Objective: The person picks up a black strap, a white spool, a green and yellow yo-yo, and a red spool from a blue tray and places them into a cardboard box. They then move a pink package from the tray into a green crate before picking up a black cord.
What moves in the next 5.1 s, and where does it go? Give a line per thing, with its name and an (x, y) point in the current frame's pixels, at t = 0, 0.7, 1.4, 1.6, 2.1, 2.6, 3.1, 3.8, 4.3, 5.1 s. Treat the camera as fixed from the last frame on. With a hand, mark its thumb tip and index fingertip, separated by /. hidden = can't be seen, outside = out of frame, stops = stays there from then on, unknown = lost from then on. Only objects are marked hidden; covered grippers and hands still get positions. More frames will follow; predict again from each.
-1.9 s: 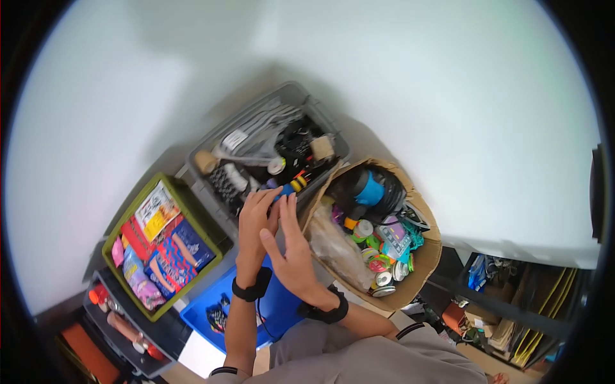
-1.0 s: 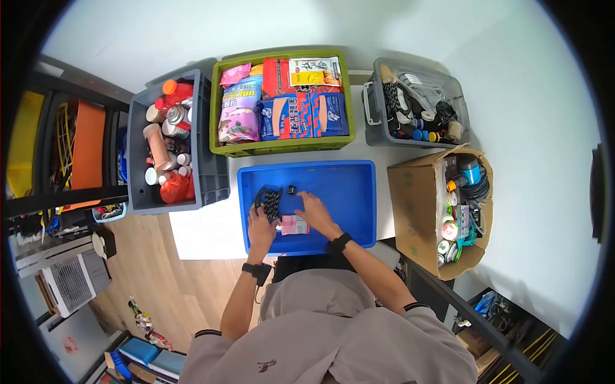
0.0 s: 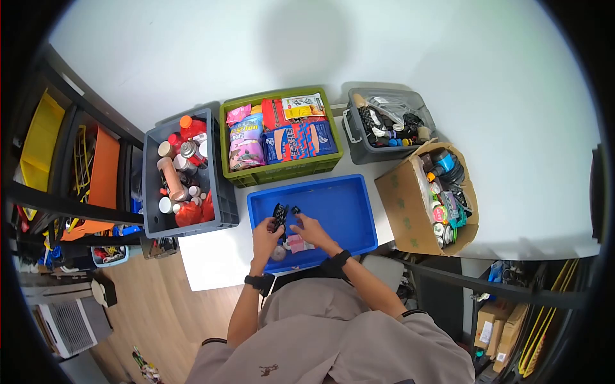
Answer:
black strap with white pattern: (278, 218) (306, 225) (373, 217) (392, 208) (430, 168) (424, 113) (417, 119) stops
left hand: (282, 229)/(272, 219) (295, 238)/(294, 235) (372, 225)/(367, 218) (396, 213)/(390, 194) (426, 169)/(425, 156) (419, 116)/(412, 107) (411, 115)/(408, 104) (411, 115)/(406, 102) (306, 206)/(299, 196) (303, 217)/(300, 207)
right hand: (292, 226)/(296, 214) (312, 240)/(315, 217) (383, 237)/(388, 212) (398, 231)/(400, 209) (439, 187)/(439, 165) (444, 135)/(449, 132) (424, 140)/(427, 133) (413, 135)/(419, 127) (360, 176)/(359, 166) (313, 224)/(314, 211)

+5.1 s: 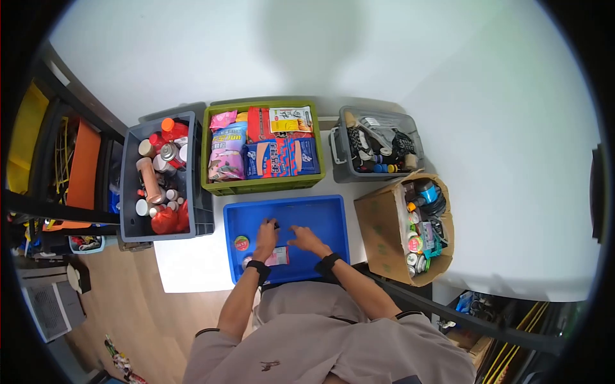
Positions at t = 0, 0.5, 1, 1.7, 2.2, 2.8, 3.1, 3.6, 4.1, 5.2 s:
small black clip-like part: (275, 225) (301, 242) (366, 259) (393, 253) (382, 208) (376, 164) (373, 167) (368, 165) hidden hidden
left hand: (278, 232)/(276, 222) (300, 248)/(302, 229) (365, 264)/(380, 254) (391, 257)/(407, 250) (379, 213)/(393, 202) (364, 171)/(371, 161) (365, 173)/(370, 163) (367, 174)/(373, 164) (355, 192)/(364, 175) (352, 165)/(358, 151)
right hand: (288, 241)/(289, 227) (308, 239)/(301, 232) (372, 261)/(367, 250) (399, 255)/(391, 246) (385, 213)/(380, 203) (376, 168)/(382, 166) (373, 166)/(377, 164) (375, 168)/(376, 170) (363, 195)/(375, 181) (364, 158)/(369, 157)

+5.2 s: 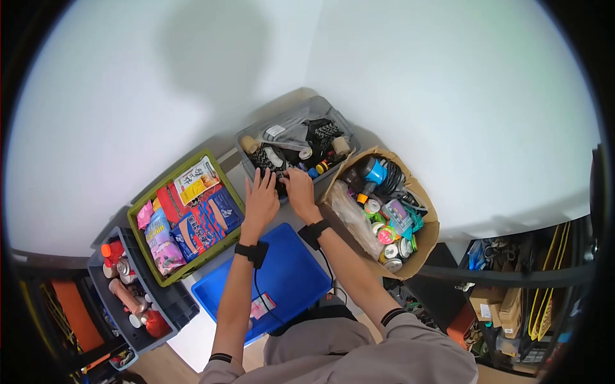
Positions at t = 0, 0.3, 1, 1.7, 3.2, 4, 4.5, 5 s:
pink and white package: (261, 306) (261, 306) (261, 306) (261, 306) (225, 343) (168, 267) (139, 215) (144, 213)
left hand: (274, 193)/(272, 174) (273, 194)/(272, 176) (270, 250)/(264, 234) (254, 315)/(245, 312) (221, 347)/(215, 336) (159, 274)/(163, 271) (141, 226)/(134, 222) (152, 228)/(144, 219)
right hand: (282, 179)/(286, 174) (284, 178)/(286, 174) (287, 211)/(278, 192) (271, 301)/(269, 284) (234, 341)/(234, 334) (173, 267)/(170, 250) (141, 214)/(138, 203) (156, 220)/(147, 212)

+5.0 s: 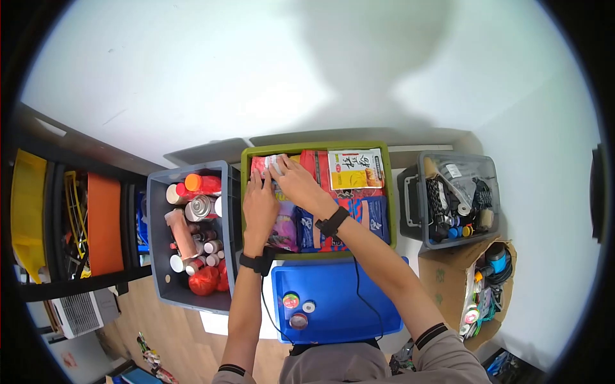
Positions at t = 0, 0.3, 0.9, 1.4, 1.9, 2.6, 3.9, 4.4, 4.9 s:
small white spool: (308, 306) (308, 306) (308, 306) (308, 306) (311, 308) outside (486, 341) (483, 335) (489, 345)
left hand: (272, 188)/(266, 171) (276, 185)/(265, 169) (301, 311)/(294, 294) (309, 318)/(304, 307) (306, 313)/(305, 307) (317, 383)/outside (477, 333)/(480, 326) (474, 328)/(477, 320) (417, 354)/(417, 345)
right hand: (281, 180)/(274, 165) (282, 182)/(272, 163) (322, 313)/(311, 292) (314, 310)/(315, 294) (317, 306)/(316, 299) (330, 382)/(327, 375) (477, 348)/(483, 342) (468, 342)/(473, 331) (451, 354)/(457, 344)

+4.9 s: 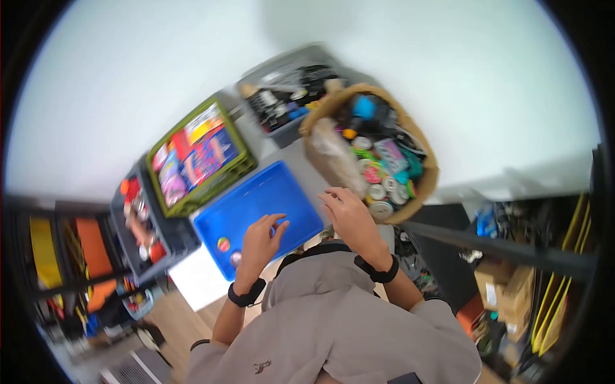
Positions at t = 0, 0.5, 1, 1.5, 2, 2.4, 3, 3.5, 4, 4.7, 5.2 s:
green yo-yo-like spool with red label: (223, 244) (223, 244) (226, 238) (226, 238) (211, 236) (276, 216) (370, 151) stops
left hand: (287, 224)/(283, 216) (235, 263)/(230, 260) (239, 251)/(225, 240) (230, 251)/(218, 237) (207, 250)/(200, 236) (262, 226)/(263, 214) (364, 148)/(359, 144) (364, 153)/(362, 147) (328, 167)/(327, 150) (225, 260)/(220, 255) (236, 255)/(235, 251)
right hand: (324, 209)/(322, 195) (249, 253)/(245, 242) (233, 242)/(230, 234) (228, 236)/(231, 229) (220, 243)/(219, 234) (281, 224)/(285, 212) (374, 161)/(379, 155) (375, 158)/(371, 161) (364, 159)/(366, 146) (248, 243)/(246, 232) (253, 258)/(252, 247)

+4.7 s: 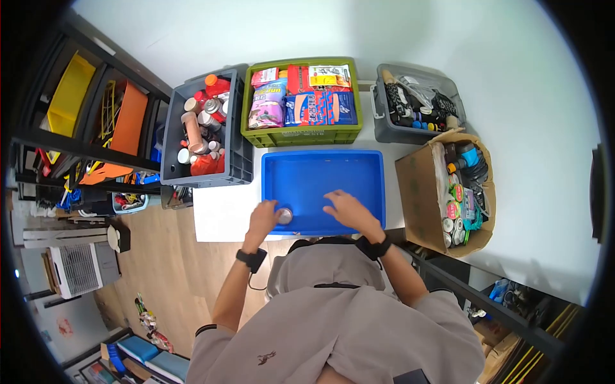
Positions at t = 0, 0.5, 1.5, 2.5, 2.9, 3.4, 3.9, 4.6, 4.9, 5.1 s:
red spool with grey face: (283, 216) (287, 217) (293, 216) (345, 243) (401, 238) (466, 186) (461, 156) hidden hidden hidden
left hand: (280, 211)/(275, 203) (282, 211)/(284, 206) (284, 223)/(285, 207) (329, 246)/(331, 227) (386, 233)/(389, 209) (460, 188)/(459, 177) (453, 159)/(458, 156) (444, 169)/(453, 157) (337, 188)/(333, 175) (277, 218)/(261, 208)
right hand: (326, 209)/(326, 196) (309, 224)/(311, 213) (302, 230)/(301, 207) (354, 253)/(362, 230) (408, 245)/(420, 223) (460, 211)/(465, 199) (456, 173)/(457, 164) (448, 180)/(449, 171) (416, 192)/(412, 180) (376, 199)/(382, 187)

